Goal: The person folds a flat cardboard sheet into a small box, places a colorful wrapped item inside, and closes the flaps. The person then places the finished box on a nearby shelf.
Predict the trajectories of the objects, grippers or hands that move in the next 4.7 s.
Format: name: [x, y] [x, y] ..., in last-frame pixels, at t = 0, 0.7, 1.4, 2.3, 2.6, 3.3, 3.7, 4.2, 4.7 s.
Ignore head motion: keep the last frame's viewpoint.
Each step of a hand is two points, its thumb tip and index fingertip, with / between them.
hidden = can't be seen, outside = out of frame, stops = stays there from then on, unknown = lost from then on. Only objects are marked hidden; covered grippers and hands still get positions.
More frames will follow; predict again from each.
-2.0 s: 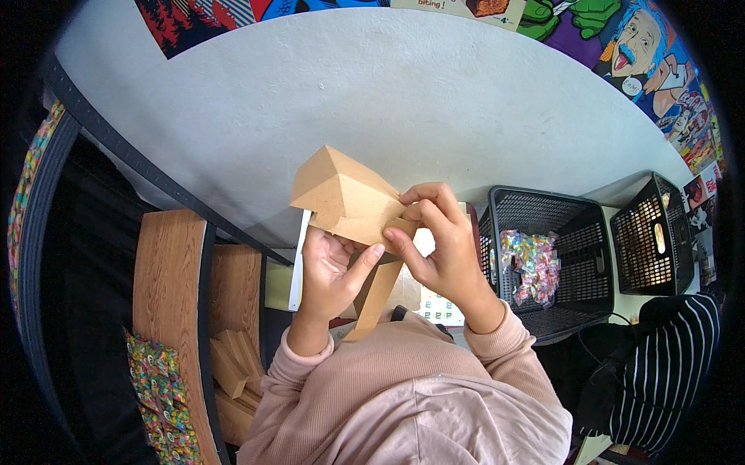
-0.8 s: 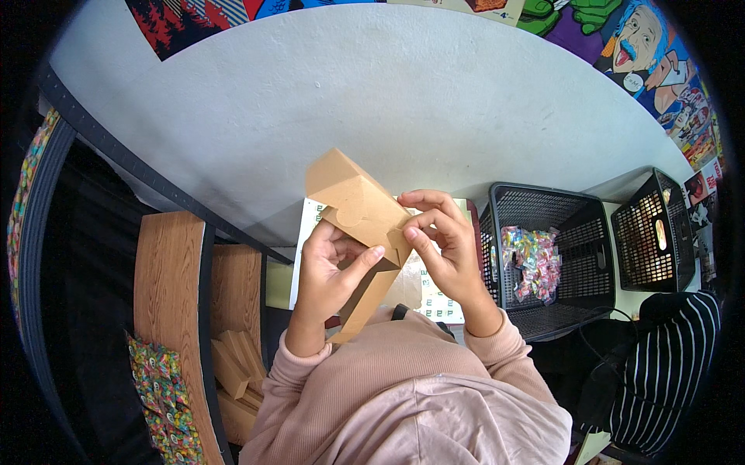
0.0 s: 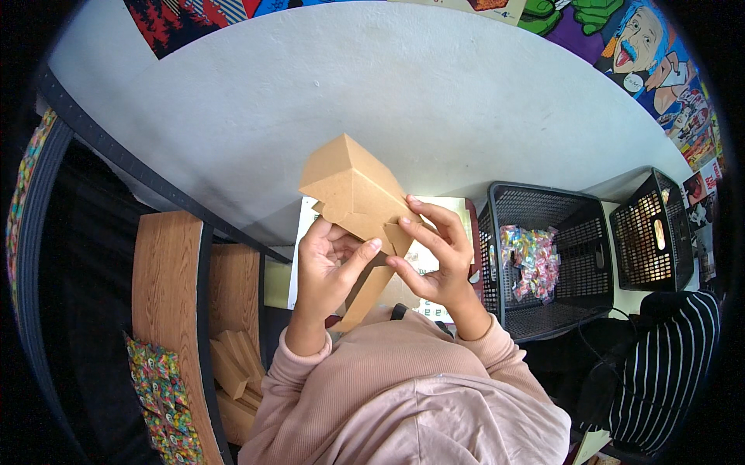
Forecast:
brown cardboard box: [362, 209] [385, 224] [385, 234] [387, 213] [392, 226] [383, 281] [383, 285] [385, 285] [390, 282]
left hand: [377, 241]/[365, 216] [390, 235]/[379, 211] [393, 247]/[383, 226] [386, 208]/[393, 189] [368, 232]/[384, 217] [379, 262]/[380, 262] [391, 259]/[391, 258] stops
right hand: [388, 258]/[399, 221] [430, 239]/[426, 213] [413, 244]/[416, 228] [420, 205]/[422, 164] [408, 223]/[400, 184] [419, 275]/[404, 260] [423, 278]/[409, 265] [421, 278]/[407, 265] [413, 265]/[410, 219]

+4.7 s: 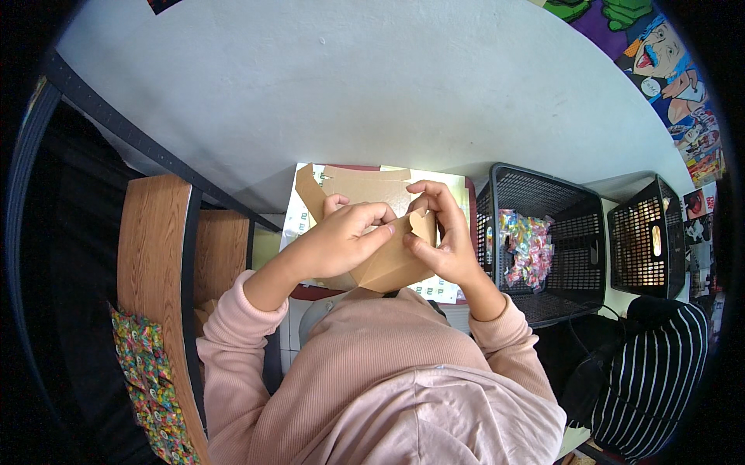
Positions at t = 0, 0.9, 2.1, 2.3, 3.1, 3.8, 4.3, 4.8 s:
brown cardboard box: [387, 256] [387, 254] [387, 256] [389, 250] [397, 238] [387, 238] [362, 259] [349, 270]
left hand: [391, 229]/[390, 232] [389, 224]/[382, 232] [395, 230]/[389, 230] [394, 235]/[388, 222] [397, 254]/[400, 201] [389, 266]/[379, 201] [363, 282]/[365, 240] [337, 283]/[345, 256]
right hand: [413, 239]/[413, 191] [410, 240]/[404, 224] [419, 250]/[407, 244] [417, 245]/[403, 219] [407, 241]/[409, 195] [415, 231]/[416, 210] [383, 264]/[390, 230] [369, 278]/[371, 259]

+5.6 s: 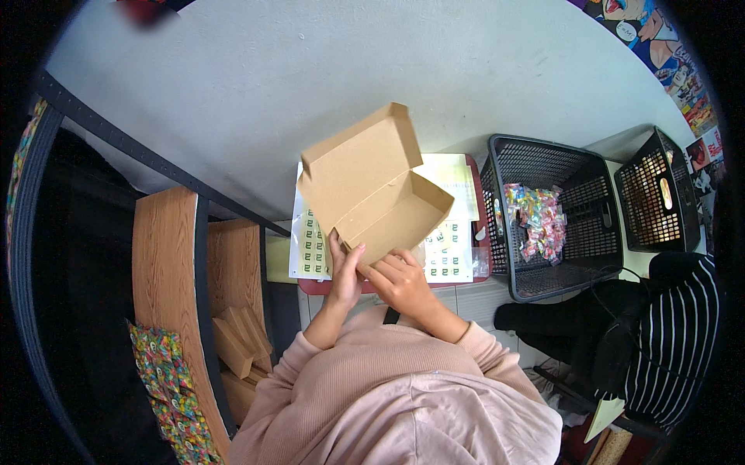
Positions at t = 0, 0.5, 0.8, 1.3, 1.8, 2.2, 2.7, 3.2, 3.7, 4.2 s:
brown cardboard box: [375, 186] [406, 233] [414, 230] [429, 207] [410, 199] [408, 196] [400, 185] [393, 181] [392, 182] [399, 191]
left hand: [358, 248]/[339, 223] [359, 272]/[358, 242] [333, 242]/[324, 221] [407, 195]/[410, 185] [405, 195]/[398, 198] [404, 184]/[397, 184] [395, 174]/[389, 178] stops
right hand: [371, 279]/[363, 262] [466, 208]/[468, 189] [470, 205]/[468, 177] [450, 196]/[448, 182] [429, 185]/[429, 172] [425, 171]/[421, 160] [412, 166]/[412, 158] [404, 172]/[410, 163] stops

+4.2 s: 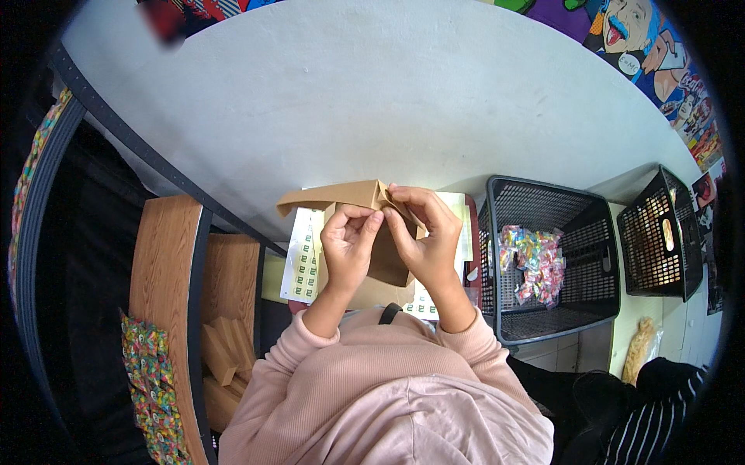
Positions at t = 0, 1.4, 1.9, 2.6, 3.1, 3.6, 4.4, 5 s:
brown cardboard box: [382, 227] [374, 230] [370, 229] [374, 236] [393, 257] [398, 272] [394, 276] [392, 274]
left hand: [379, 216]/[373, 214] [369, 225]/[365, 209] [380, 225]/[376, 210] [376, 224]/[374, 208] [367, 282]/[377, 247] [372, 207]/[377, 195] [369, 211]/[373, 200] [370, 212]/[372, 201]
right hand: [392, 208]/[394, 198] [387, 226]/[389, 219] [392, 222]/[393, 217] [388, 226]/[391, 213] [410, 209]/[406, 194] [393, 208]/[388, 202] [386, 215]/[380, 206] [386, 210]/[384, 205]

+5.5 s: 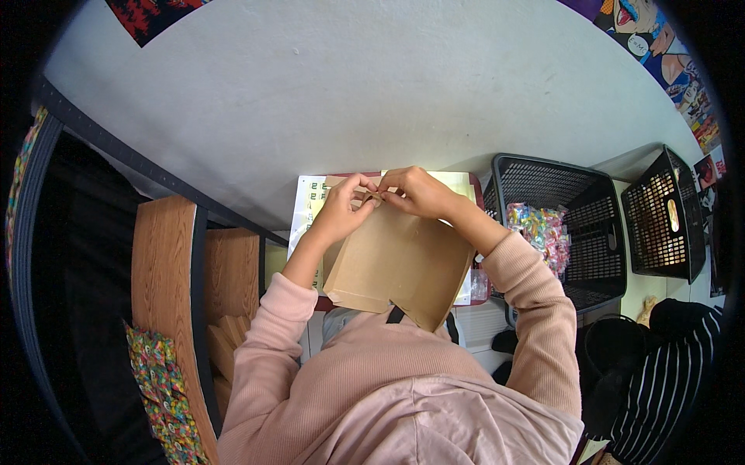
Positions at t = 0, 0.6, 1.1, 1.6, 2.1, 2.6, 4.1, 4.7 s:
brown cardboard box: [400, 260] [398, 260] [400, 260] [400, 261] [400, 260] [397, 257] [383, 220] [365, 199]
left hand: [373, 202]/[373, 190] [370, 200]/[372, 195] [370, 197]/[371, 192] [370, 194]/[372, 190] [371, 193]/[366, 179] [370, 197]/[367, 181] [347, 204]/[346, 186] [301, 200]/[331, 175]
right hand: [387, 195]/[384, 191] [387, 203]/[388, 198] [387, 200]/[386, 196] [386, 199]/[387, 195] [385, 196]/[387, 185] [383, 196]/[383, 183] [410, 181]/[409, 177] [441, 197]/[448, 200]

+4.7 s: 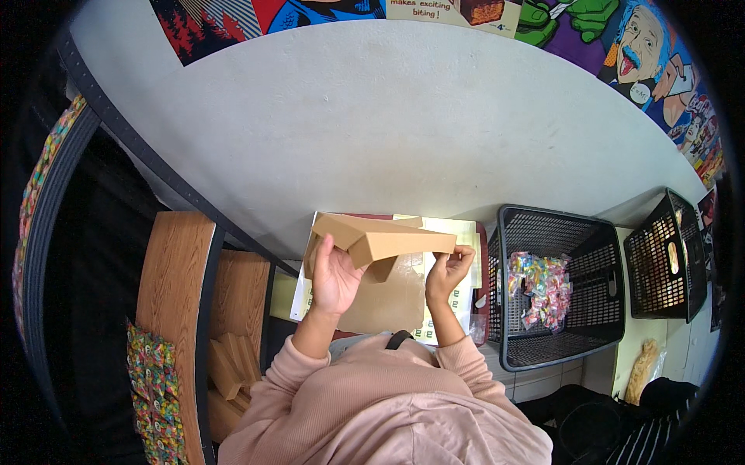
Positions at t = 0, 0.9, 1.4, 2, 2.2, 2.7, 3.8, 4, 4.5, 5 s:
brown cardboard box: [375, 242] [335, 245] [344, 257] [372, 261] [372, 261] [369, 256] [369, 260] stops
left hand: [318, 237]/[347, 217] [385, 261]/[370, 226] [389, 267]/[383, 249] [413, 280]/[409, 266] [416, 279]/[415, 268] [407, 265]/[408, 263] [408, 267]/[409, 262] [408, 269]/[408, 261] [401, 263]/[409, 264] [402, 261]/[409, 264]
right hand: [446, 244]/[452, 248] [401, 261]/[413, 266] [395, 284]/[406, 279] [413, 270]/[414, 262] [414, 266]/[415, 260] [417, 255]/[418, 254] [417, 268]/[419, 264] [420, 273]/[423, 272] [417, 275]/[416, 267] [418, 274]/[416, 266]

